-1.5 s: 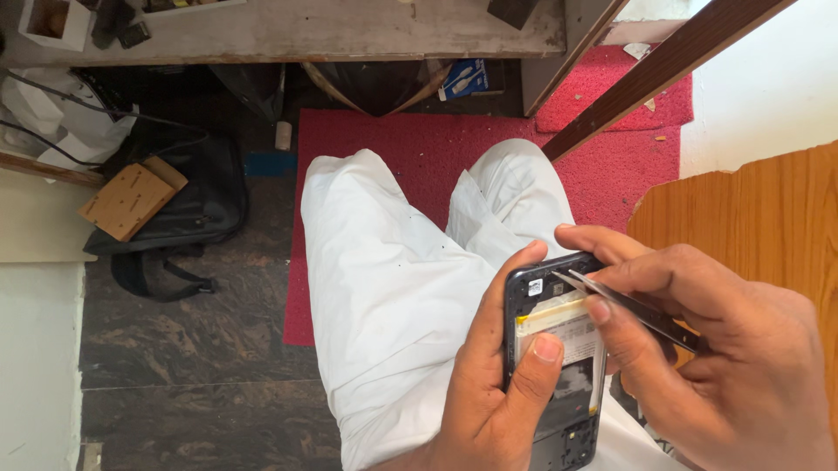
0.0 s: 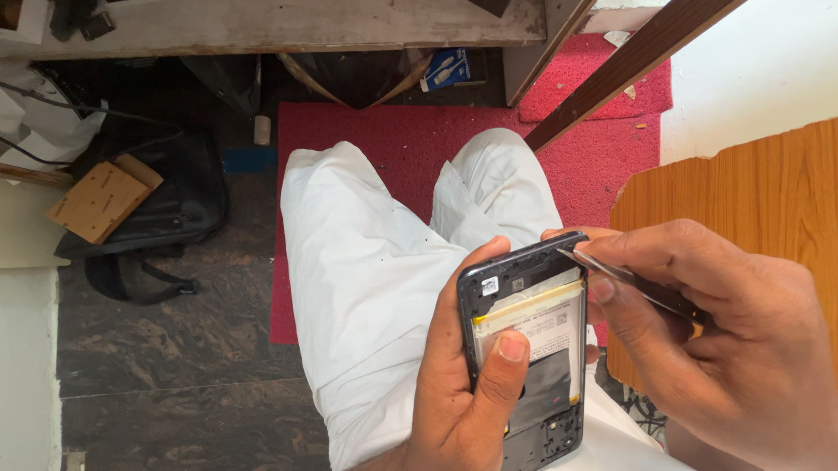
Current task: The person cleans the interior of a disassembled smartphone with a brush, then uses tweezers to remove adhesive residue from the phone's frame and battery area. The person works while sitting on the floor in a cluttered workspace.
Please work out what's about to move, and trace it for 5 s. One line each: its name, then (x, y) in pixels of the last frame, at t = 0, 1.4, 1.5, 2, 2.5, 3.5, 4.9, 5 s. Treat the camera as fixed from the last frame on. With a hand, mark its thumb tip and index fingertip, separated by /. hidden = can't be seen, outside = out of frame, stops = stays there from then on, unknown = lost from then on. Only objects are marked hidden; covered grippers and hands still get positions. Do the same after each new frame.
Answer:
opened black smartphone: (526, 353) (525, 357) (526, 358) (527, 359) (531, 358) (533, 357) (490, 384) (491, 387)
metal tweezers: (639, 284) (624, 290) (622, 292) (621, 296) (632, 294) (694, 209) (635, 299) (618, 320)
left hand: (509, 333)/(500, 245) (512, 343)/(499, 255) (512, 343)/(499, 255) (517, 345)/(503, 257) (525, 347)/(516, 262) (531, 305)/(551, 231) (513, 341)/(555, 293) (514, 347)/(556, 301)
right hand: (604, 293)/(595, 253) (592, 294)/(591, 263) (586, 293)/(586, 264) (580, 292)/(581, 265) (606, 282)/(596, 258) (641, 227)/(627, 222) (635, 317)/(619, 292) (636, 326)/(621, 307)

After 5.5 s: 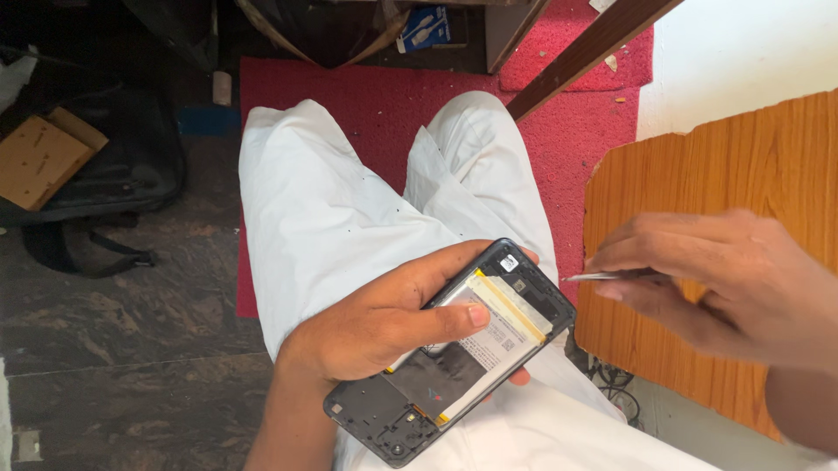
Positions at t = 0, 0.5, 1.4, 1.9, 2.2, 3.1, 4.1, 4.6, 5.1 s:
opened black smartphone: (452, 353) (447, 347) (455, 354) (451, 352) (453, 357) (451, 365) (507, 347) (468, 376) (465, 370)
metal tweezers: (618, 276) (604, 312) (595, 320) (580, 315) (566, 311) (550, 304) (578, 322) (578, 316) (593, 287)
left hand: (485, 313)/(523, 263) (474, 310)/(507, 250) (482, 327)/(524, 265) (483, 327)/(519, 276) (486, 328)/(526, 279) (501, 339)/(525, 303) (503, 361)/(533, 312) (505, 360)/(541, 327) (505, 354)/(538, 320)
right hand: (607, 297)/(598, 277) (589, 316)/(571, 286) (581, 330)/(564, 310) (570, 327)/(566, 305) (560, 324)/(552, 291) (545, 320)/(534, 290) (577, 342)/(557, 310) (579, 334)/(567, 302) (564, 305)/(566, 272)

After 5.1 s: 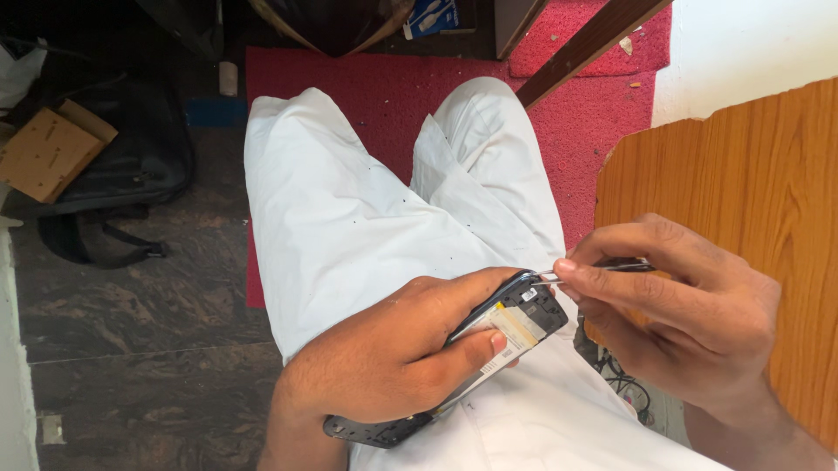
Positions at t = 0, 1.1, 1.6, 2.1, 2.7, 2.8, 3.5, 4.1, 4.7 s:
opened black smartphone: (465, 356) (462, 343) (467, 336) (483, 319) (468, 337) (469, 337) (468, 335) (460, 338) (457, 302)
metal tweezers: (596, 272) (589, 297) (584, 297) (544, 287) (585, 263) (587, 263) (565, 255) (579, 253) (593, 251)
left hand: (505, 340)/(539, 306) (498, 328)/(531, 300) (492, 325)/(528, 281) (491, 323)/(528, 282) (502, 324)/(535, 292) (502, 324)/(532, 296) (504, 322)/(534, 279) (499, 316)/(530, 284) (487, 270)/(515, 213)
right hand: (566, 291)/(568, 257) (562, 287)/(569, 263) (552, 288)/(553, 262) (550, 288)/(542, 262) (561, 275)/(572, 250) (564, 272)/(574, 248) (550, 264)/(550, 240) (570, 271)/(566, 257) (569, 244)/(575, 235)

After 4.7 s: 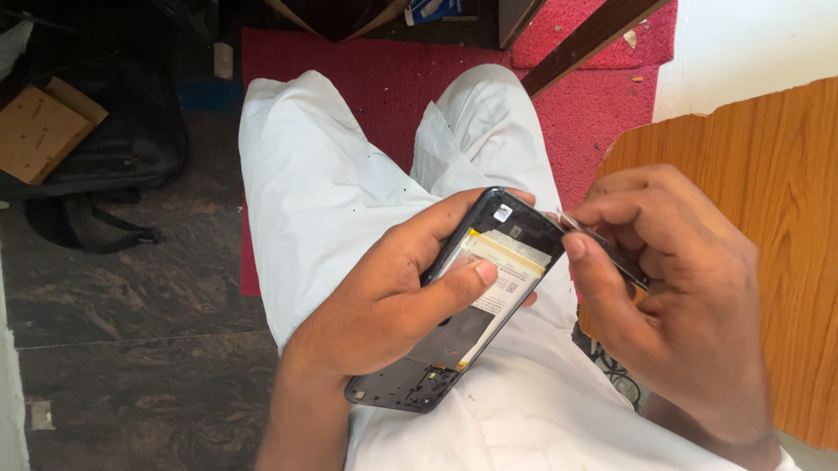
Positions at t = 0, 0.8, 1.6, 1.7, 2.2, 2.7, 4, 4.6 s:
opened black smartphone: (461, 301) (461, 297) (470, 298) (471, 299) (490, 299) (492, 308) (502, 305) (492, 297)
metal tweezers: (606, 250) (592, 256) (582, 235) (582, 235) (582, 239) (579, 245) (607, 241) (603, 236)
left hand: (495, 268)/(525, 207) (486, 271)/(520, 197) (491, 273)/(522, 196) (492, 273)/(525, 195) (498, 283)/(531, 202) (507, 282)/(525, 221) (520, 272)/(542, 219) (516, 267)/(542, 218)
right hand: (581, 241)/(588, 232) (569, 253)/(567, 227) (573, 245)/(572, 228) (570, 242)/(572, 225) (570, 245)/(577, 235) (558, 230)/(574, 241) (584, 225)/(599, 212) (568, 225)/(587, 215)

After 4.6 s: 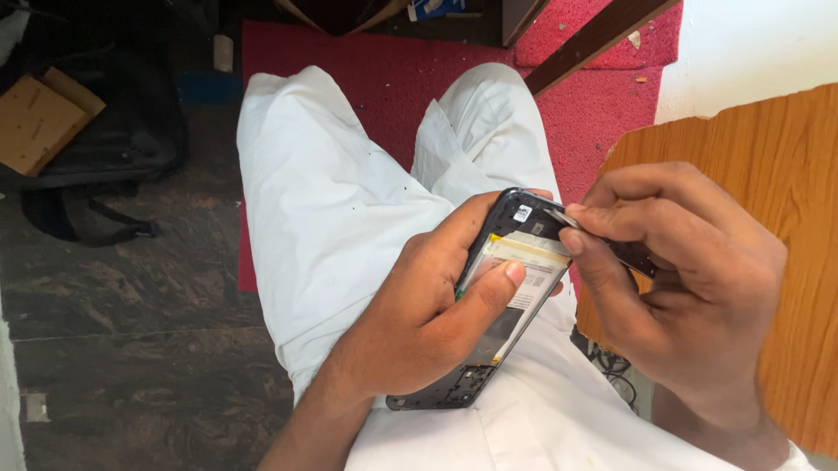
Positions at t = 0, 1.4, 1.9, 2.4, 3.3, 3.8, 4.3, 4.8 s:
opened black smartphone: (491, 301) (442, 144) hidden hidden (434, 212) (429, 217) (422, 236) (430, 237)
metal tweezers: (605, 241) outside outside hidden hidden hidden hidden hidden
flat metal scraper blade: hidden hidden hidden hidden (444, 121) (436, 149) (408, 203) (418, 202)
left hand: (516, 271)/(543, 221) (462, 129)/(460, 89) unknown
right hand: (570, 229)/(589, 219) outside outside unknown

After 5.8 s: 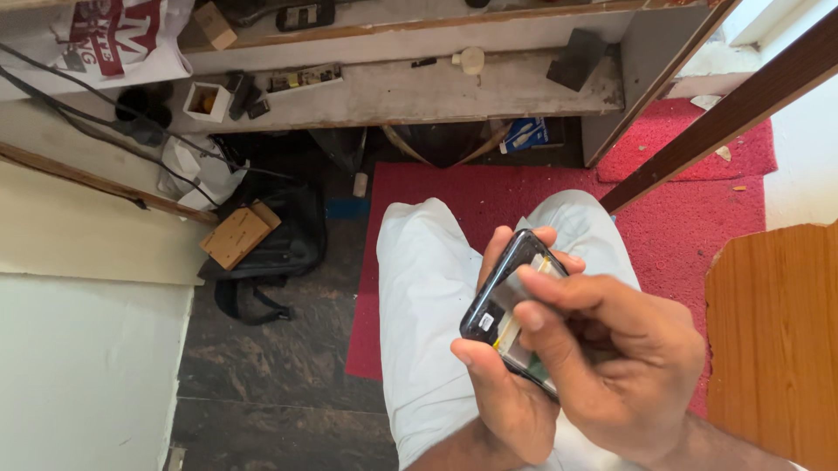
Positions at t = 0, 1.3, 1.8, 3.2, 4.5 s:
opened black smartphone: (516, 311) (527, 302) (526, 307) (536, 323) (562, 378)
flat metal scraper blade: (509, 293) (499, 337) (506, 335) (534, 311) (574, 300)
left hand: (443, 352)/(507, 237) (482, 303)/(515, 223) (451, 366)/(514, 234) (461, 334)/(530, 229) (516, 300)/(576, 269)
right hand: (526, 316)/(533, 284) (526, 352)/(524, 317) (536, 342)/(534, 315) (562, 316)/(561, 288) (600, 306)/(593, 285)

